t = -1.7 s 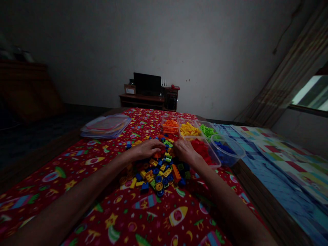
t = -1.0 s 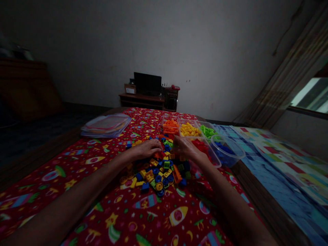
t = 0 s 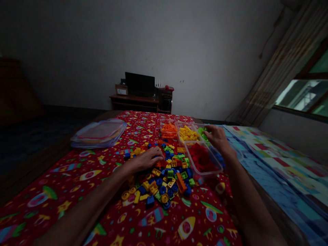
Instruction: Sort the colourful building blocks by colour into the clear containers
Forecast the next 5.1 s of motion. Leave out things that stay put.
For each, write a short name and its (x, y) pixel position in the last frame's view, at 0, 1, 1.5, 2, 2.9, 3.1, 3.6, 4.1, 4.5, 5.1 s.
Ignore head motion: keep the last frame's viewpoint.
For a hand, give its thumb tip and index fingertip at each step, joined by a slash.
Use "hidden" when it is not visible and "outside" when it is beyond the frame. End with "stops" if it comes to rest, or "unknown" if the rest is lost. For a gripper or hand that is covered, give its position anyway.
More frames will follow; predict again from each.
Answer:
small green block: (168, 149) (169, 145) (169, 143) (210, 127) hidden hidden hidden hidden hidden hidden
small orange block: (160, 143) (160, 143) (160, 143) (160, 143) (160, 143) (164, 136) (171, 120) hidden hidden hidden
left hand: (163, 157)/(163, 161) (163, 158)/(164, 163) (163, 158)/(163, 163) (163, 158)/(163, 163) (163, 157)/(163, 163) (163, 158)/(163, 163) (163, 158)/(164, 163) (163, 158)/(164, 163) (163, 156)/(163, 161) (146, 148)/(149, 148)
right hand: (204, 132)/(203, 128) (171, 148)/(169, 147) (175, 146)/(174, 146) (209, 127)/(208, 127) (167, 139)/(168, 140) (160, 145)/(161, 142) (171, 121)/(172, 121) (163, 145)/(164, 146) (171, 148)/(167, 149) (172, 149)/(170, 150)

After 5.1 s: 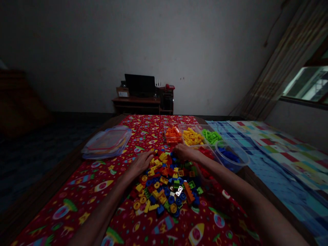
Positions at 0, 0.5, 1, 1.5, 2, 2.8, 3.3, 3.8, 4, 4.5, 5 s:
left hand: (153, 156)/(155, 154) (154, 155)/(155, 152) (170, 157)/(167, 145) (170, 159)/(171, 154) (163, 163)/(167, 162) (186, 181)/(189, 176) (191, 194)/(193, 192) (171, 166)/(171, 166) (168, 163)/(167, 165) (157, 165)/(162, 164) (155, 159)/(159, 152)
right hand: (178, 154)/(175, 155) (180, 152)/(173, 150) (172, 162)/(165, 154) (178, 163)/(167, 154) (180, 165)/(180, 165) (200, 147)/(199, 146) (192, 155)/(187, 153) (183, 162)/(176, 156) (180, 155)/(175, 149) (196, 148)/(191, 144) (192, 154)/(188, 153)

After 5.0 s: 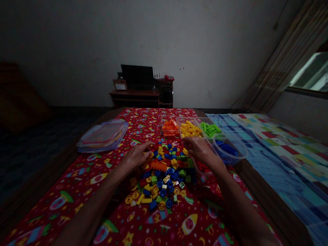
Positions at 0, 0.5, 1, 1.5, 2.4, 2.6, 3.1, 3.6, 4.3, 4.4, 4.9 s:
long orange block: (159, 165) (162, 167) (163, 173) stops
left hand: (150, 152)/(154, 145) (156, 156)/(159, 153) (156, 164)/(163, 158) (163, 156)/(163, 144) (136, 150)/(139, 148) (146, 148)/(150, 145) (178, 142)/(179, 142) (184, 144)/(181, 146) (180, 147)/(177, 149) (180, 147)/(177, 149) (180, 139)/(177, 143)
right hand: (188, 147)/(184, 146) (170, 165)/(167, 162) (174, 157)/(168, 151) (168, 163)/(160, 150) (201, 135)/(200, 134) (196, 137)/(195, 136) (194, 138)/(193, 140) (191, 140)/(191, 141) (194, 140)/(193, 140) (194, 140)/(193, 141) (198, 135)/(196, 136)

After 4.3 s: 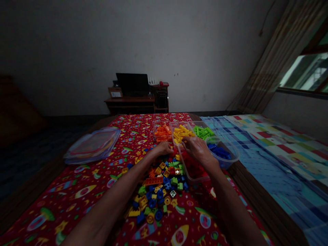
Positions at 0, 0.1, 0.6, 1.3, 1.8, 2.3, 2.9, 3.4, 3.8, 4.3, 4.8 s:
small red block: hidden hidden (174, 144) (186, 142) hidden hidden hidden hidden hidden hidden hidden
left hand: (173, 153)/(169, 155) (172, 153)/(169, 155) (172, 145)/(169, 149) (188, 144)/(187, 138) (137, 149)/(137, 148) (146, 158)/(149, 156) (145, 149)/(143, 156) (145, 154)/(145, 155) (146, 158)/(148, 156) (150, 156)/(153, 148) (150, 150)/(153, 151)
right hand: (184, 145)/(184, 145) (184, 145)/(184, 146) (189, 140)/(188, 141) (194, 137)/(193, 136) (179, 152)/(176, 153) (163, 172)/(152, 166) (159, 160)/(156, 151) (159, 159)/(157, 156) (158, 161)/(155, 154) (157, 159)/(154, 152) (158, 160)/(152, 157)

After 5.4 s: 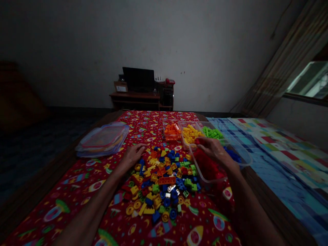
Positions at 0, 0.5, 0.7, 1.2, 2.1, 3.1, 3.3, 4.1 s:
left hand: (146, 148)/(148, 148) (149, 148)/(150, 145) (151, 149)/(152, 145) (161, 155)/(164, 149) (161, 164)/(162, 164) (165, 156)/(165, 154) (162, 153)/(163, 153) (157, 157)/(161, 155)
right hand: (199, 146)/(195, 142) (185, 145)/(184, 149) (158, 149)/(159, 148) (160, 158)/(154, 154) (180, 159)/(174, 154) (178, 151)/(177, 146) (191, 145)/(190, 143) unknown

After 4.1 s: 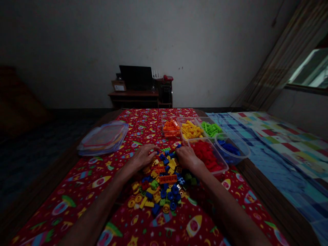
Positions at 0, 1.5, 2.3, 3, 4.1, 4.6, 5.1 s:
small red block: hidden (162, 147) (170, 145) (201, 146) hidden hidden hidden
left hand: (156, 153)/(160, 151) (161, 149)/(161, 146) (160, 142)/(163, 145) (186, 189)/(191, 176) (154, 154)/(156, 155) (146, 156)/(149, 153) (150, 159)/(154, 155)

